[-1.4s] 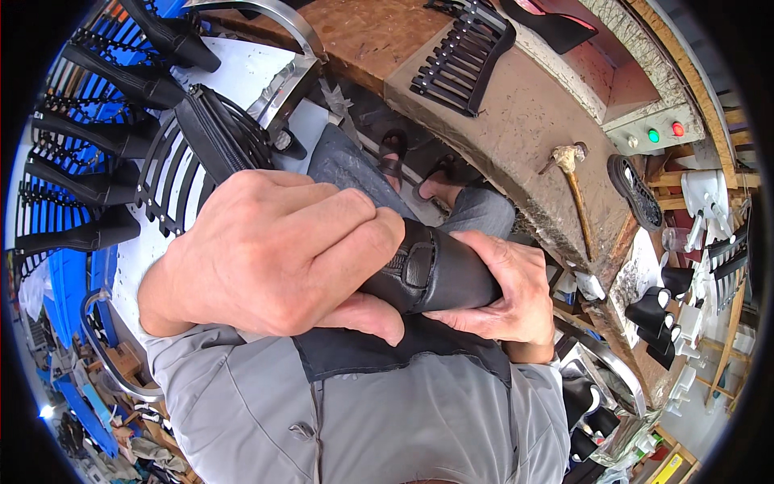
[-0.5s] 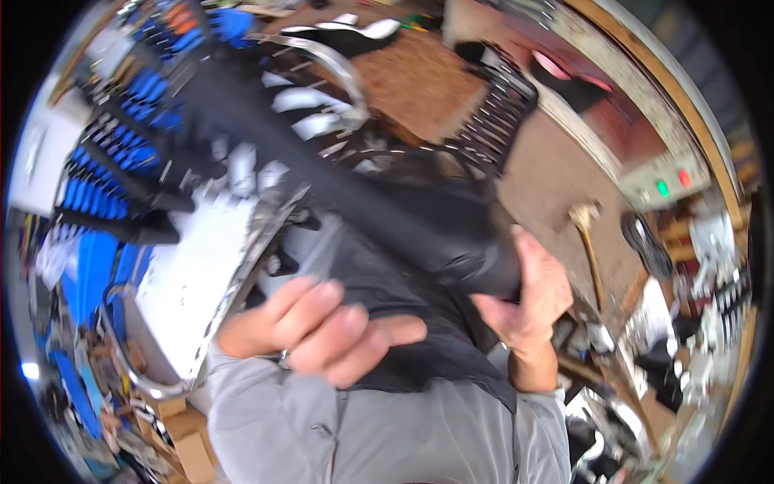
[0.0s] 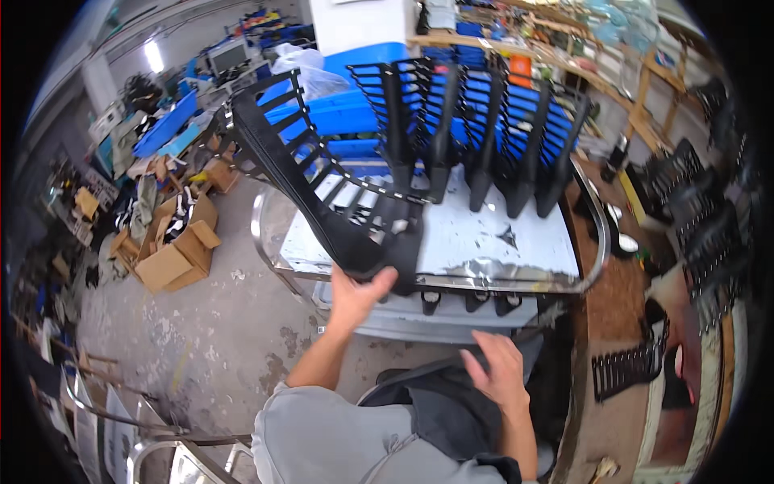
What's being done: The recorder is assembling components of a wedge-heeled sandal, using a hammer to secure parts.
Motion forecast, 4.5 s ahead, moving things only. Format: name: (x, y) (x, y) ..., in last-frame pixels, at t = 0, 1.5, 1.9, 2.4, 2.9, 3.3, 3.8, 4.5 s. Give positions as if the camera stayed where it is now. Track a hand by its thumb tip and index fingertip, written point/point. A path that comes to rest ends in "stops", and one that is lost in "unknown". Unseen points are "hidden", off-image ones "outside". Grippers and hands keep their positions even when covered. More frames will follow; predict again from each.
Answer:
black strappy tall wedge sandal: (339, 224) hidden hidden (371, 135) stops
black wedge sole with white top: (624, 240) (624, 240) (624, 240) (624, 240) (617, 238) (623, 244) (673, 428) outside
black wedge sole with white top: (601, 218) (601, 218) (601, 218) (601, 218) (601, 218) (589, 204) (668, 285) outside
left hand: (396, 273)/(368, 236) (522, 325)/(529, 314) (557, 413)/(573, 405) (619, 354)/(616, 338) (607, 257)/(599, 235) (574, 198)/(582, 192) (668, 246)/(671, 252) outside
right hand: (467, 355)/(476, 334) (550, 435)/(563, 438) (617, 427)/(621, 426) (579, 412)/(579, 411) (614, 346)/(614, 346) (607, 268)/(616, 267) (646, 452)/(655, 453) outside

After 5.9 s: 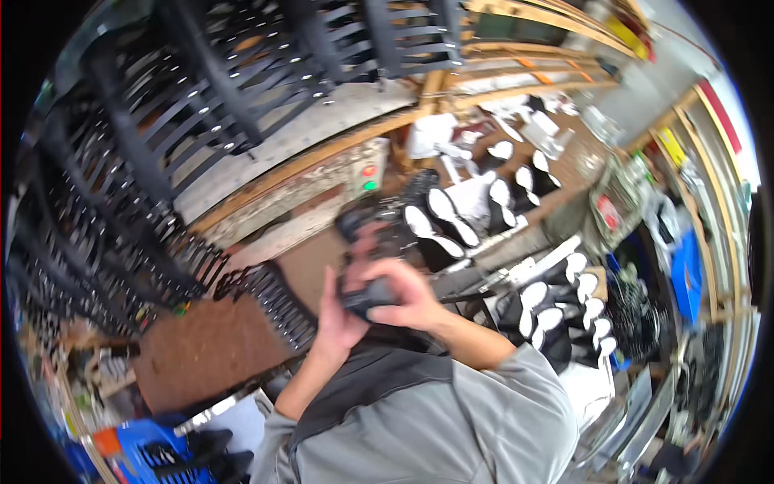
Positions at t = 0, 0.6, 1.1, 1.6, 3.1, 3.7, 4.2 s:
black strappy studded sandal upper: hidden (285, 273) (266, 297) (185, 346) (221, 334) stops
black strappy studded sandal upper: hidden (405, 268) (416, 232) (375, 247) (316, 378) (361, 399) (367, 373)
left hand: (326, 266)/(366, 246) (300, 275)/(270, 275) (275, 313)/(271, 325) (194, 315)/(191, 315) (316, 388)/(305, 363) (363, 409)/(353, 388) (343, 347)/(334, 337)
right hand: (372, 318)/(362, 277) (406, 253)/(429, 225) (426, 212)/(424, 207) (375, 226)/(370, 231) (352, 366)/(339, 322) (377, 387)/(374, 357) (400, 361)/(382, 347)

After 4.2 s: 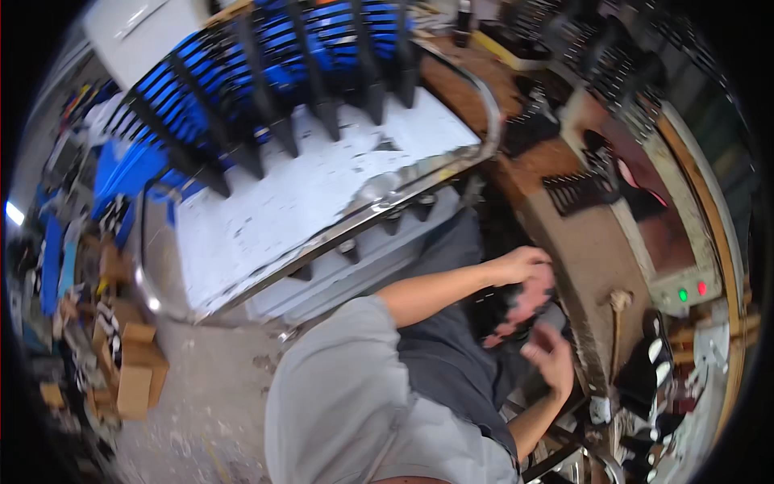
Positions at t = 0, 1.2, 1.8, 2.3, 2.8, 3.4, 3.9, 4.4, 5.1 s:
black wedge sole with white top: (639, 194) (645, 218) (597, 255) (584, 269) (602, 268) (603, 267) (602, 270) (602, 272) (602, 283)
black strappy studded sandal upper: (514, 305) (520, 291) (519, 278) (610, 386) (566, 368) (588, 344) (587, 344) (580, 342) (587, 354)
left hand: (542, 273)/(548, 263) (556, 189)/(554, 172) (545, 243)/(552, 241) (578, 231)/(564, 217) (620, 261)/(630, 243) (623, 283)/(639, 246) (623, 278)/(638, 250) (622, 271)/(635, 254) (617, 282)/(640, 259)
right hand: (522, 351)/(537, 326) (660, 238)/(669, 245) (535, 322)/(584, 293) (648, 343)/(648, 336) (594, 342)/(601, 319) (606, 327)/(612, 308) (602, 329)/(610, 308) (600, 331)/(607, 310) (607, 339)/(609, 311)

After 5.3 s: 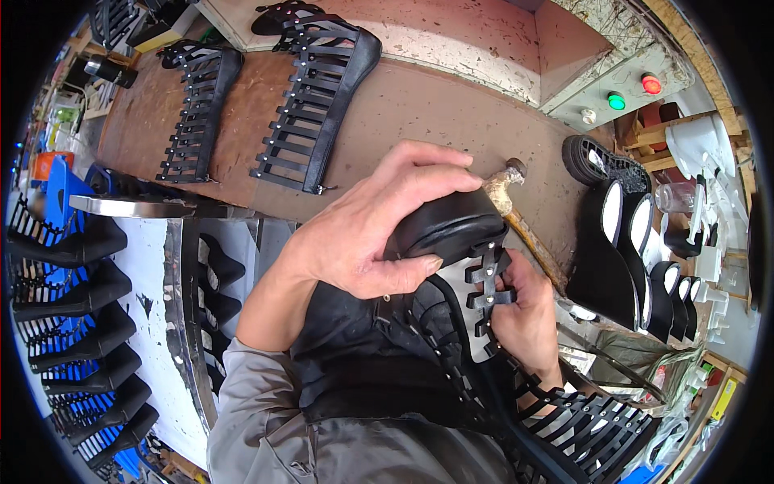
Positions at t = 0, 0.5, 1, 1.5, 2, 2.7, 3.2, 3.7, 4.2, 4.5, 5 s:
black wedge sole with white top: (445, 215) (423, 203) (419, 206) (431, 214) (420, 256) (358, 279) (398, 293) (353, 373) (353, 386) (353, 380) (368, 393)
black strappy studded sandal upper: (481, 336) (466, 335) (465, 343) (473, 362) (538, 361) (448, 326) (492, 385) outside outside (386, 471) (417, 468)
left hand: (434, 270)/(465, 181) (438, 253)/(443, 175) (442, 244)/(442, 187) (449, 293)/(449, 197) (376, 231)/(364, 191) (376, 335)/(336, 291) (350, 336)/(365, 284) (336, 402)/(359, 360) (363, 417)/(359, 392) (327, 417)/(360, 373) (345, 466)/(383, 401)
right hand: (505, 300)/(484, 258) (477, 300)/(481, 262) (467, 302)/(474, 268) (485, 312)/(482, 273) (571, 318)/(528, 268) (507, 308)/(522, 224) (453, 337)/(460, 311) outside/(376, 468) outside/(360, 482) (377, 442)/(365, 422) (401, 432)/(414, 418)

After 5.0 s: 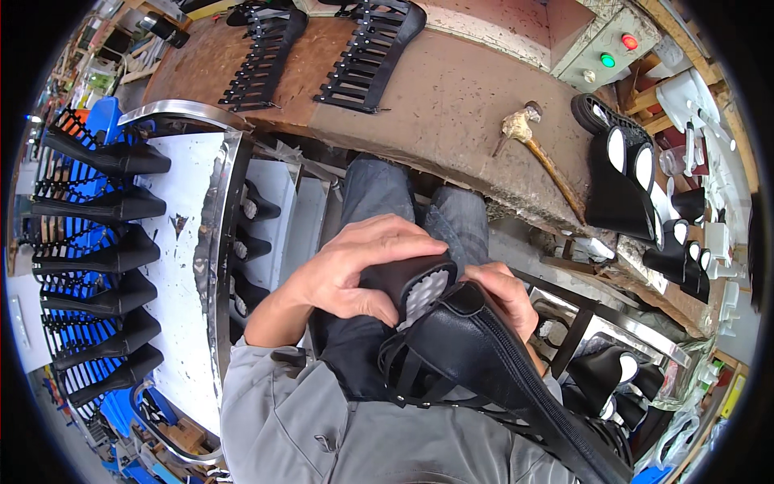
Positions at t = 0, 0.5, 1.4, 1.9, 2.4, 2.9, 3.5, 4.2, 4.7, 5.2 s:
black wedge sole with white top: (409, 286) (417, 300) (435, 326) (445, 334) (445, 333) (458, 341) (382, 295) (371, 318) (368, 322) (379, 322)
black strappy studded sandal upper: (466, 351) (483, 357) (504, 377) (508, 392) (510, 388) (525, 383) (514, 258) (485, 268) (479, 258) (507, 261)
left hand: (389, 338)/(437, 246) (409, 362)/(454, 263) (450, 388)/(454, 272) (463, 398)/(451, 281) (463, 394)/(450, 281) (472, 379)/(458, 296) (462, 199)/(436, 208) (432, 278)/(415, 207) (427, 243)/(412, 208) (435, 244)/(425, 199)
right hand: (447, 309)/(466, 272) (462, 322)/(481, 283) (469, 323)/(485, 297) (468, 329)/(480, 307) (469, 343)/(481, 305) (474, 338)/(474, 299) (479, 294)/(492, 234) (429, 263)/(447, 235) (421, 275)/(435, 245) (442, 247)/(443, 248)

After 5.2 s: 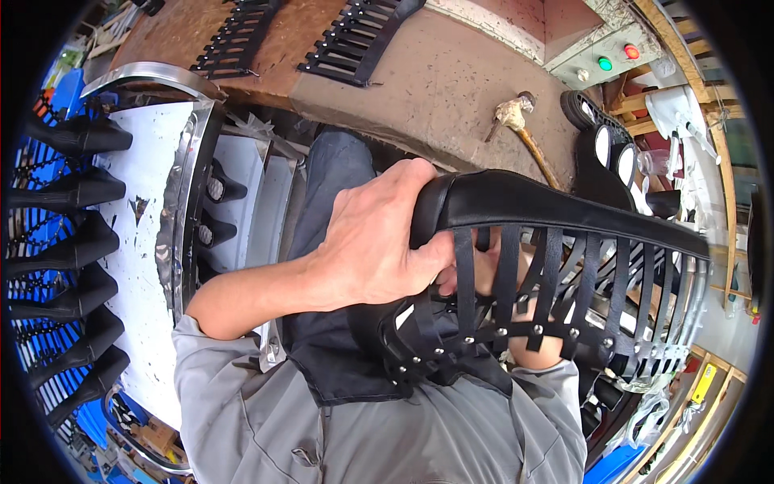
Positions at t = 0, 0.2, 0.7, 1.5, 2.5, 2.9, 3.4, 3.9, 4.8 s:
black wedge sole with white top: (377, 321) (375, 294) (423, 306) (412, 328) (408, 326) (405, 294) (435, 241) (423, 230) (356, 264)
black strappy studded sandal upper: (514, 254) (512, 245) (277, 315) (282, 412) (288, 371) (296, 356) (371, 375) (390, 366) (270, 244)
left hand: (442, 235)/(429, 186) (438, 215)/(423, 178) (346, 292)/(380, 235) (298, 391)/(354, 361) (326, 333)/(353, 304) (358, 230)/(389, 164) (357, 253)/(411, 158) (362, 262)/(393, 168) (314, 179)/(305, 138)
right hand: (446, 238)/(440, 238) (440, 216)/(441, 207) (392, 302)/(407, 220) (389, 362)/(405, 274) (394, 359)/(385, 265) (413, 362)/(414, 296) (422, 305)/(425, 193) (418, 293)/(424, 205) (363, 207)/(342, 209)

